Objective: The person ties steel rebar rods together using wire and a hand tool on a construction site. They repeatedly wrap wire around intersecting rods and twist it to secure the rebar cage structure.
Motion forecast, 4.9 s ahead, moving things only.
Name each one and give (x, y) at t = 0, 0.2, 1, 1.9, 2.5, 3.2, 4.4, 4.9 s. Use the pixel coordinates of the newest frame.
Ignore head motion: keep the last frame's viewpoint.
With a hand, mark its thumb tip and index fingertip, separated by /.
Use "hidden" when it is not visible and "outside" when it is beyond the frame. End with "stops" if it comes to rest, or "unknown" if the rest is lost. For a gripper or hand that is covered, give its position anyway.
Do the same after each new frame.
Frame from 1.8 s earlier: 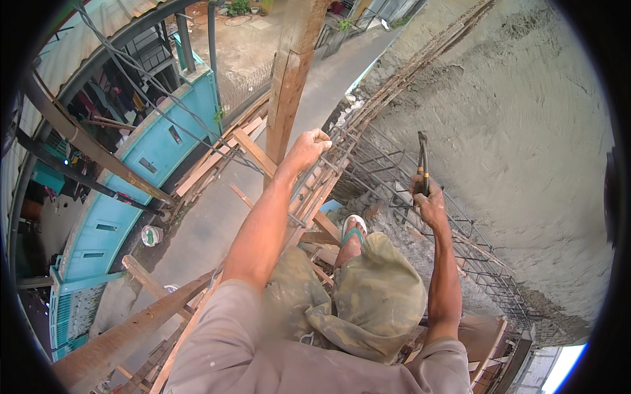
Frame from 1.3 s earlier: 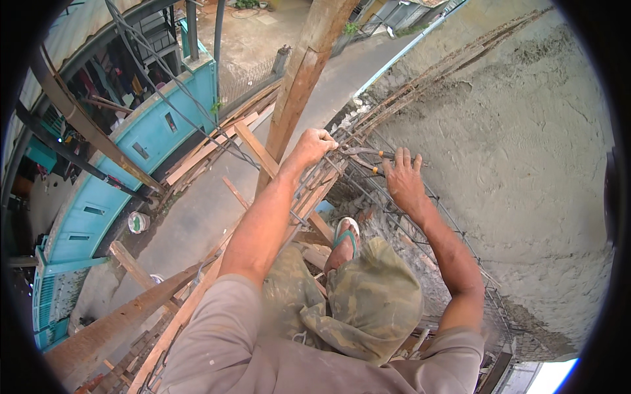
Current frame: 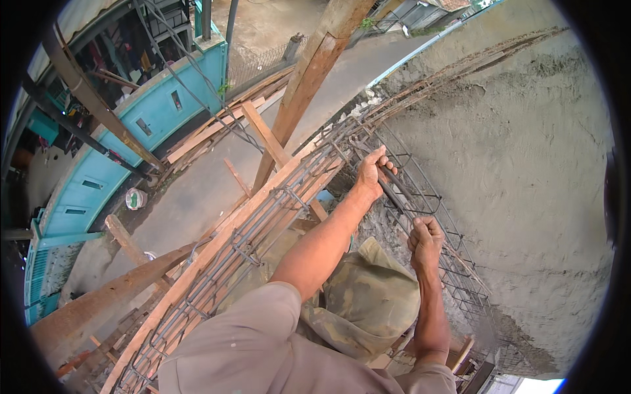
metal pincers with black and yellow handles: (385, 172) (379, 163) (398, 165) (393, 170) (392, 171) (390, 183) (378, 224) (398, 219)
left hand: (380, 147)/(383, 158) (376, 142)/(383, 152) (385, 138)/(389, 149) (387, 143)/(390, 154) (386, 145)/(388, 152) (375, 147)/(380, 157) (377, 197)/(376, 194) (382, 200)/(383, 205)
right hand: (420, 220)/(416, 221) (433, 205)/(445, 193) (406, 181)/(409, 169) (399, 186)/(402, 189) (398, 188)/(400, 170) (387, 197)/(393, 182) (371, 240)/(371, 234) (394, 240)/(392, 232)

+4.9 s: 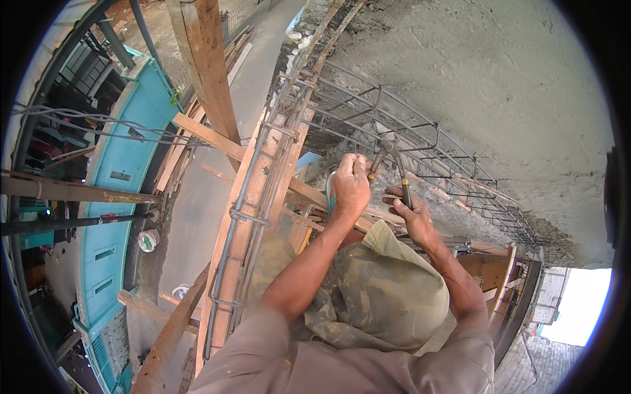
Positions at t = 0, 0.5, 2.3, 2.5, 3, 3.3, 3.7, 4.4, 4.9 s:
metal pincers with black and yellow handles: (393, 171) (457, 169) (424, 128) stops
left hand: (365, 158)/(369, 163) (392, 174)/(395, 185) (288, 162)/(293, 161) (298, 167)/(297, 163) (204, 96)/(195, 92) (236, 140)/(239, 132) (247, 143)/(248, 136) (250, 144)/(249, 140) (251, 140)/(243, 146)
right hand: (397, 199)/(392, 188) (460, 183)/(456, 164) (308, 184)/(303, 172) (308, 174)/(302, 167) (296, 158)/(299, 160) (290, 156)/(285, 154) (293, 152)/(281, 145) (292, 155)/(281, 149) (282, 153)/(271, 145)

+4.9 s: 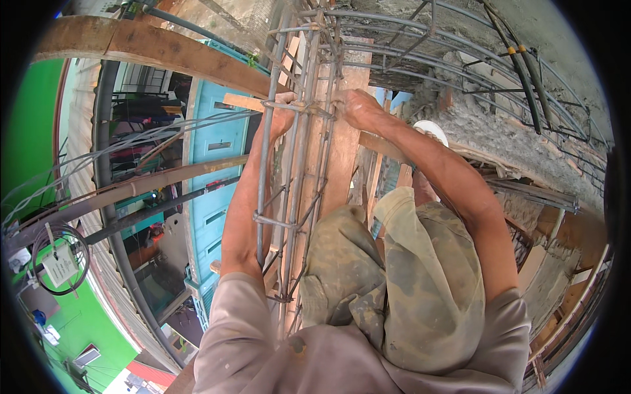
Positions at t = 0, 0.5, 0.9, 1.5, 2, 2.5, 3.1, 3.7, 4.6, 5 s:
left hand: (304, 101)/(299, 110) (307, 106)/(305, 104) (314, 105)/(309, 101) (325, 103)/(314, 97) (324, 103)/(319, 89) (324, 100)/(326, 88) (326, 103)/(321, 90) (329, 100)/(325, 86) (311, 100)/(312, 99) (317, 102)/(317, 90)
right hand: (345, 109)/(330, 102) (336, 103)/(331, 101) (337, 105)/(334, 108) (347, 105)/(340, 106) (339, 96)/(334, 92) (334, 85)/(337, 84) (339, 96)/(337, 85) (351, 94)/(336, 86) (459, 71)/(468, 48) (531, 89)/(529, 69)

